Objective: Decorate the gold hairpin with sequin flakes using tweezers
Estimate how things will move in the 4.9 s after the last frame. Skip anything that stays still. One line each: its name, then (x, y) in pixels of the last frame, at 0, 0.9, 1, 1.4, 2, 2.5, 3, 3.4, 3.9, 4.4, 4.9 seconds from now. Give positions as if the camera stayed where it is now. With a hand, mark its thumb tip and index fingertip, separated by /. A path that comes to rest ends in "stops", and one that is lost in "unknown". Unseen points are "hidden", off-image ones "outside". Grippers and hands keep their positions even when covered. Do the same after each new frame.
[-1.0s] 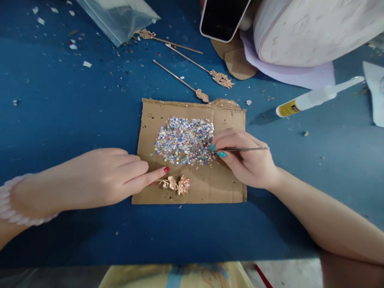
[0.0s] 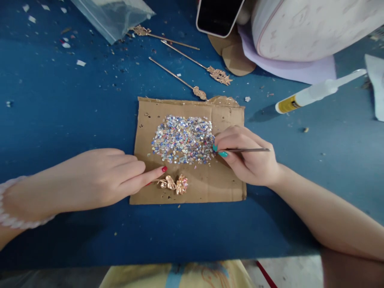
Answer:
metal tweezers: (238, 150) (237, 151) (237, 151) (238, 152) (239, 152) (243, 178) (226, 190) stops
left hand: (132, 173)/(161, 173) (130, 173)/(160, 172) (128, 173)/(160, 172) (128, 174)/(161, 173) (127, 173)/(160, 173) (128, 178)/(160, 174) (129, 181)/(160, 173) stops
right hand: (222, 150)/(214, 156) (222, 151)/(212, 156) (222, 151)/(211, 156) (222, 150)/(213, 155) (223, 152)/(212, 156) (210, 182)/(207, 187) (206, 192)/(197, 195) (200, 192)/(195, 195) stops

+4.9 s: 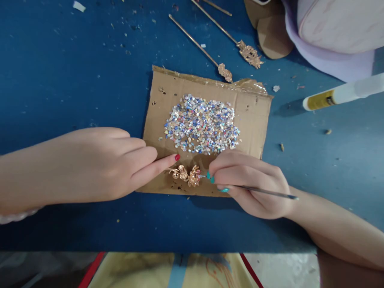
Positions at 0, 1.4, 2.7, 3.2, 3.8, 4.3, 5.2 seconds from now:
metal tweezers: (248, 188) (249, 193) (256, 173) (259, 158) (265, 137) (247, 133) (253, 144)
left hand: (130, 165)/(167, 161) (127, 168)/(168, 161) (129, 165)/(169, 162) (130, 163)/(170, 161) (133, 167)/(170, 164) (134, 168)/(175, 166) (136, 162)/(169, 164)
right hand: (217, 187)/(211, 189) (218, 183)/(213, 193) (230, 167)/(222, 172) (227, 151)/(222, 159) (230, 136)/(235, 138) (217, 130)/(217, 135) (222, 140)/(221, 149)

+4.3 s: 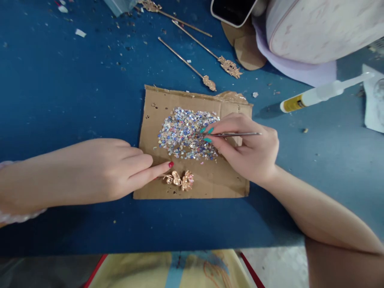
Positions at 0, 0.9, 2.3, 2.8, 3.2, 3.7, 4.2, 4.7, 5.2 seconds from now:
metal tweezers: (230, 134) (234, 143) (229, 167) (228, 167) (226, 167) (226, 166) (226, 167) (232, 171) (230, 184)
right hand: (205, 133)/(205, 137) (209, 142)/(208, 150) (204, 165)/(206, 172) (204, 165)/(207, 173) (202, 166)/(205, 173) (201, 167)/(203, 172) (200, 166)/(202, 172) (204, 173)/(208, 177) (207, 184)/(207, 188)

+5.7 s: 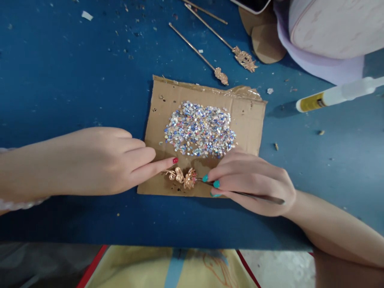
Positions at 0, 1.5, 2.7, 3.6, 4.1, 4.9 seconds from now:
metal tweezers: (240, 193) (239, 197) (240, 200) (249, 185) (251, 145) (247, 136)
right hand: (213, 191)/(214, 194) (217, 190)/(212, 195) (217, 197)/(212, 196) (217, 184)/(218, 186) (225, 139)/(218, 145) (228, 131)/(217, 138)

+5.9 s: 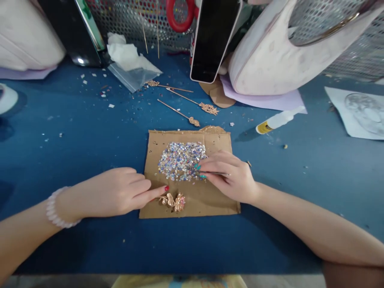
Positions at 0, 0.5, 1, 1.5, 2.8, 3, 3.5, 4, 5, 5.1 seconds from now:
left hand: (143, 186)/(165, 189) (143, 189)/(163, 191) (144, 188)/(164, 189) (144, 190)/(163, 190) (151, 192)/(164, 189) (150, 193)/(164, 189) stops

